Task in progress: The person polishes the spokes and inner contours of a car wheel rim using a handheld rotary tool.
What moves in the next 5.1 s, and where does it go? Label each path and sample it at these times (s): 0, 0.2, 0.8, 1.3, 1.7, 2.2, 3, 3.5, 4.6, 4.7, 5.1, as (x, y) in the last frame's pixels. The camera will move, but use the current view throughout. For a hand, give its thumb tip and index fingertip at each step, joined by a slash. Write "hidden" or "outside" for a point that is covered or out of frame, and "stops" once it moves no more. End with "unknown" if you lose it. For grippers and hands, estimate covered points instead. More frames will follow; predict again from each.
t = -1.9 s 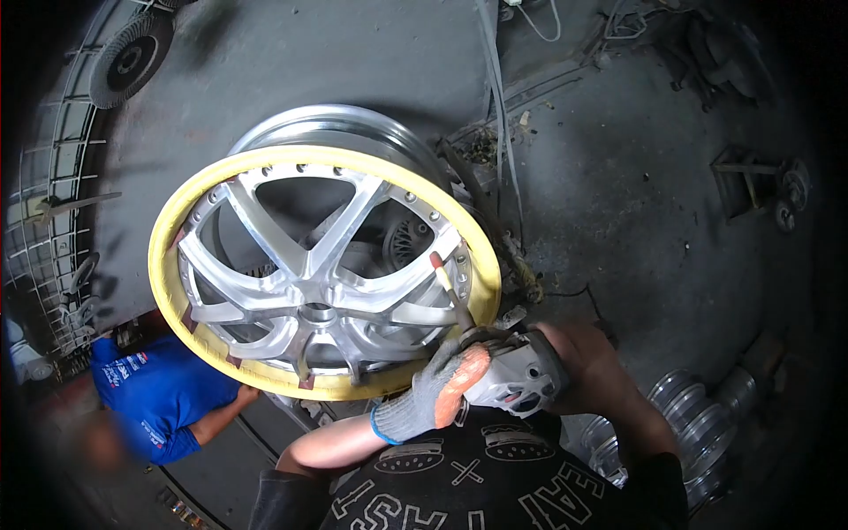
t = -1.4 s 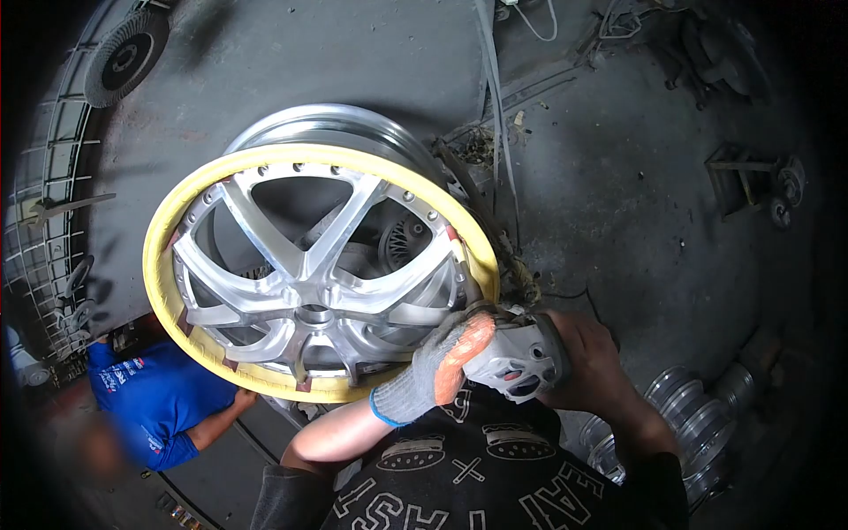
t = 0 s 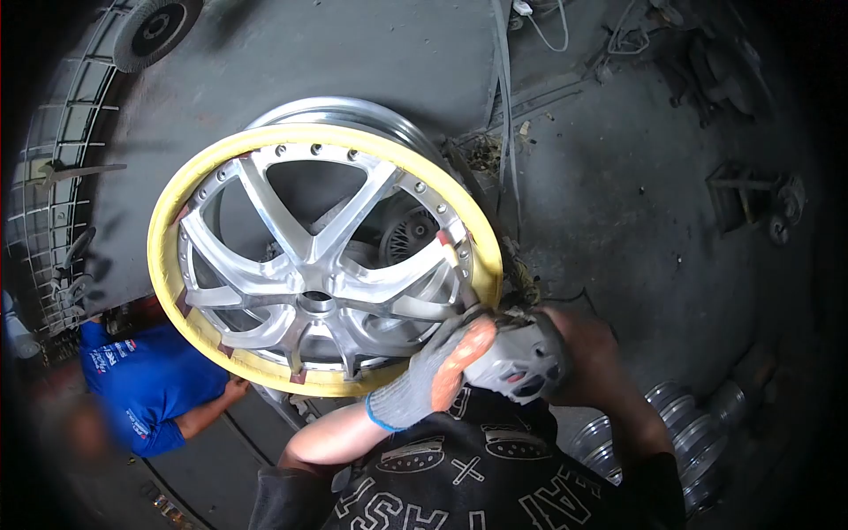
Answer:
gray and green angle grinder with polishing tip: (522, 355) (536, 341) (484, 383) (430, 405) (380, 401) (466, 399) (531, 355) (486, 382) (362, 402) (363, 407) (468, 407)
left hand: (469, 348)/(486, 322) (484, 319)/(498, 303) (437, 363)/(463, 343) (398, 381)/(420, 366) (353, 377)/(381, 371) (419, 373)/(439, 356) (491, 363)/(493, 337) (450, 372)/(449, 369) (318, 378)/(356, 366) (319, 387)/(357, 375) (422, 378)/(445, 361)
right hand: (531, 376)/(537, 312) (537, 374)/(548, 301) (495, 407)/(496, 348) (437, 425)/(440, 378) (393, 422)/(393, 379) (463, 418)/(469, 376) (543, 376)/(536, 321) (495, 404)/(484, 356) (391, 422)/(385, 383) (396, 425)/(389, 384) (487, 421)/(491, 378)

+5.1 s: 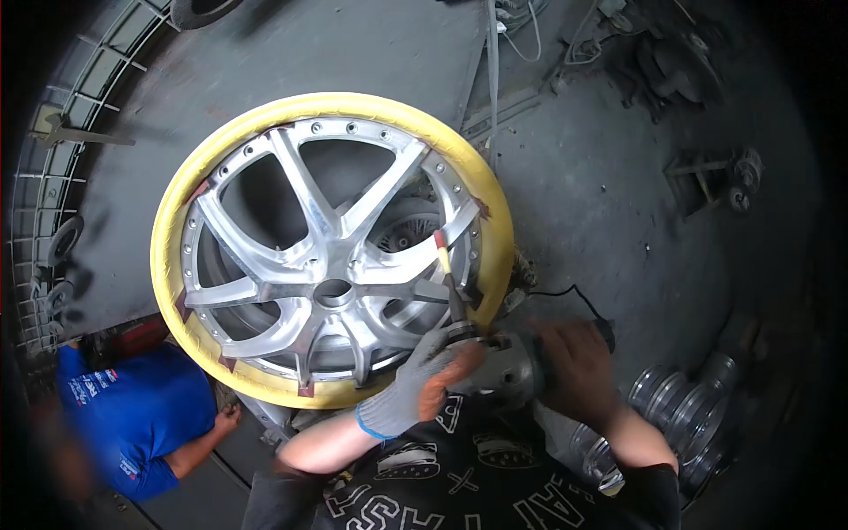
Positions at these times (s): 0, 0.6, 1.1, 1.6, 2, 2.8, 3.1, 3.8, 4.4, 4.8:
gray and green angle grinder with polishing tip: (509, 367) (566, 295) (543, 325) (500, 365) (470, 383) (419, 392) (474, 385) (563, 299) (550, 319) (530, 341)
left hand: (457, 351)/(474, 333) (530, 293)/(540, 299) (473, 309)/(493, 340) (458, 341)/(478, 366) (426, 360)/(449, 359) (390, 381)/(410, 364) (437, 371)/(455, 350) (527, 316)/(536, 294) (505, 321)/(520, 309) (486, 344)/(500, 339)
right hand: (531, 377)/(532, 324) (579, 291)/(575, 260) (558, 318)/(554, 288) (527, 357)/(518, 330) (498, 381)/(488, 352) (448, 392)/(439, 362) (500, 379)/(494, 346) (577, 292)/(574, 263) (567, 307)/(562, 281) (548, 331)/(541, 307)

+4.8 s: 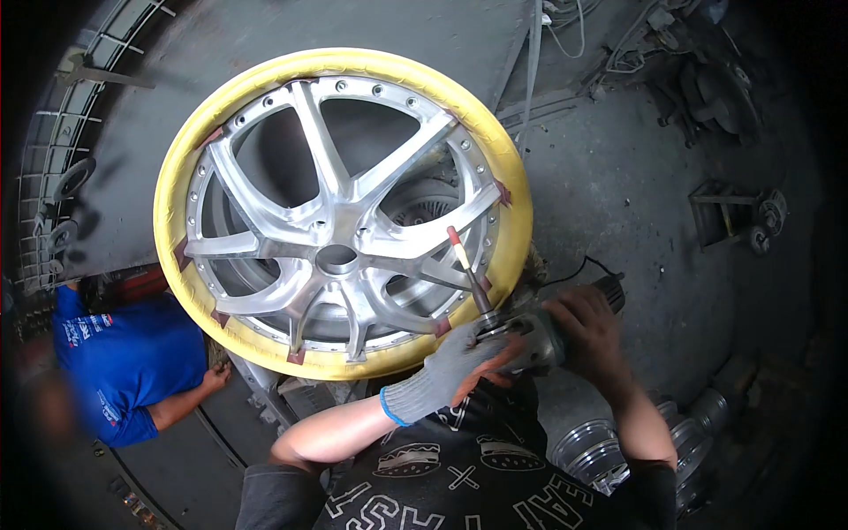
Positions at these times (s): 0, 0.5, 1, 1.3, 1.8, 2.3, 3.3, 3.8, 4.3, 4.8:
gray and green angle grinder with polishing tip: (534, 341) (488, 363) (444, 374) (421, 375) (434, 381) (562, 329) (568, 309) (533, 335) (483, 365) (434, 374)
left hand: (488, 336)/(503, 333) (456, 354)/(468, 347) (414, 368)/(429, 353) (388, 352)/(407, 351) (399, 367)/(417, 359) (518, 332)/(520, 309) (515, 302)/(528, 299) (474, 334)/(494, 329) (440, 368)/(456, 334) (385, 345)/(408, 346)
right hand: (554, 333)/(551, 306) (519, 358)/(508, 330) (478, 371)/(468, 341) (452, 373)/(443, 342) (460, 377)/(458, 345) (566, 336)/(582, 287) (582, 318)/(583, 264) (558, 342)/(554, 294) (512, 375)/(515, 326) (464, 388)/(464, 343)

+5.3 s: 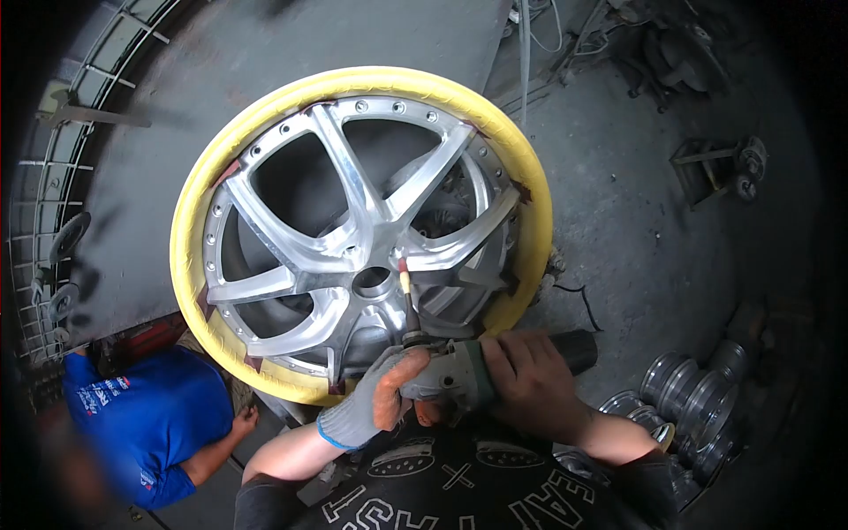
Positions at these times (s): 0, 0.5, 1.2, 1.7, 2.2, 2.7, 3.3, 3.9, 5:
gray and green angle grinder with polishing tip: (460, 374) (574, 346) (619, 258) (612, 287) (609, 283) (604, 290) (608, 279) (588, 312) (527, 372)
left hand: (417, 361)/(436, 367) (508, 344)/(539, 330) (570, 290)/(584, 294) (572, 307)/(577, 321) (548, 281)/(568, 292) (550, 303)/(561, 302) (588, 304)/(584, 344) (532, 304)/(538, 326) (467, 370)/(489, 352)
right hand: (497, 379)/(491, 339) (576, 371)/(580, 306) (626, 303)/(601, 252) (622, 324)/(599, 255) (619, 313)/(607, 247) (612, 314)/(600, 250) (611, 308)/(605, 247) (596, 336)/(587, 275) (536, 392)/(545, 328)

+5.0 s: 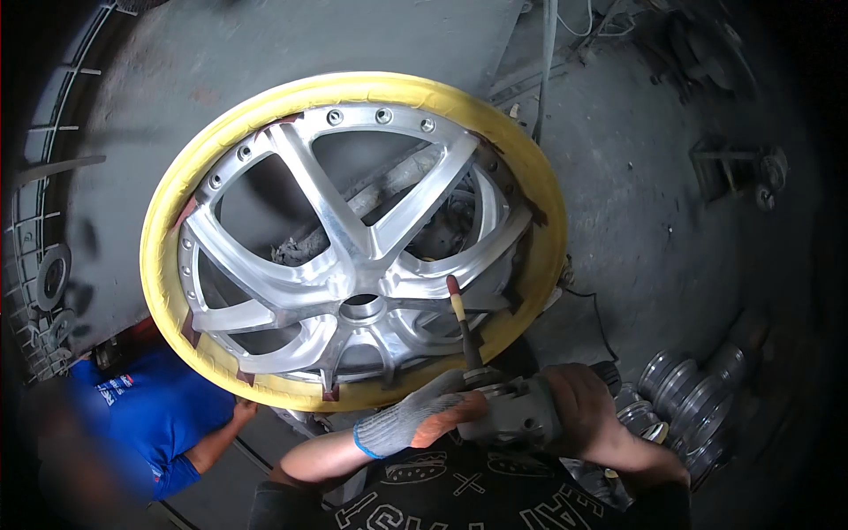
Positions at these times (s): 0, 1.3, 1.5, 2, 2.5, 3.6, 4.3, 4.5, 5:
gray and green angle grinder with polishing tip: (519, 412) (481, 430) (543, 407) (612, 342) (606, 346) (534, 407) (480, 424) (467, 425) (441, 427)
left hand: (459, 401)/(484, 381) (424, 415)/(450, 388) (493, 396)/(508, 377) (528, 351)/(543, 345) (545, 354)/(552, 347) (465, 392)/(491, 400) (432, 408)/(454, 399) (409, 410)/(445, 407) (380, 408)/(428, 405)
right hand: (526, 433)/(543, 376) (489, 447)/(505, 398) (551, 419)/(569, 370) (630, 334)/(633, 295) (628, 334)/(627, 298) (570, 394)/(566, 366) (522, 421)/(523, 393) (508, 422)/(510, 395) (484, 421)/(485, 396)

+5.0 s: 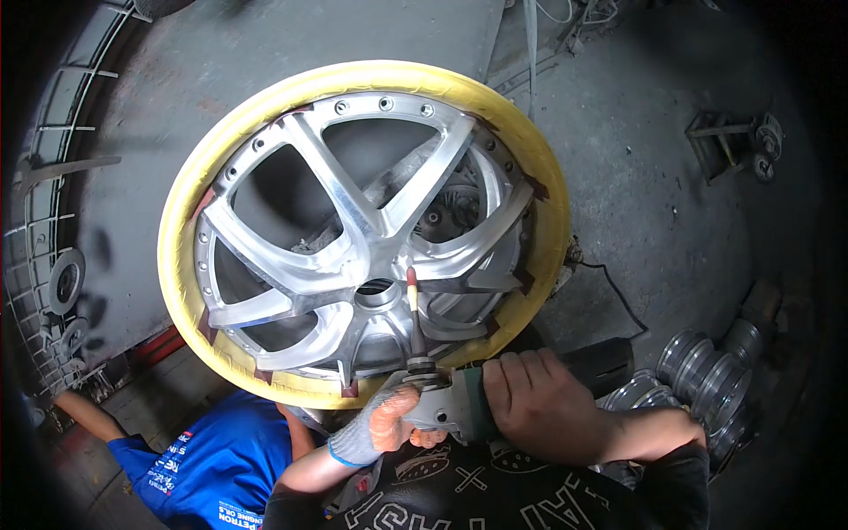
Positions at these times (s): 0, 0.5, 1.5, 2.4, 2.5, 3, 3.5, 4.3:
gray and green angle grinder with polishing tip: (461, 404) (523, 393) (639, 274) (595, 343) (588, 353) (545, 384) (502, 403) (488, 402)
left hand: (400, 388)/(447, 387) (438, 391)/(474, 388) (587, 283)/(606, 300) (543, 336)/(568, 341) (530, 336)/(557, 345) (491, 380)/(514, 361) (444, 384)/(453, 395) (440, 392)/(454, 402)
right hand: (504, 395)/(503, 367) (557, 391)/(552, 351) (650, 266)/(639, 229) (617, 325)/(609, 297) (612, 333)/(603, 305) (576, 370)/(567, 343) (535, 395)/(531, 367) (521, 397)/(516, 367)

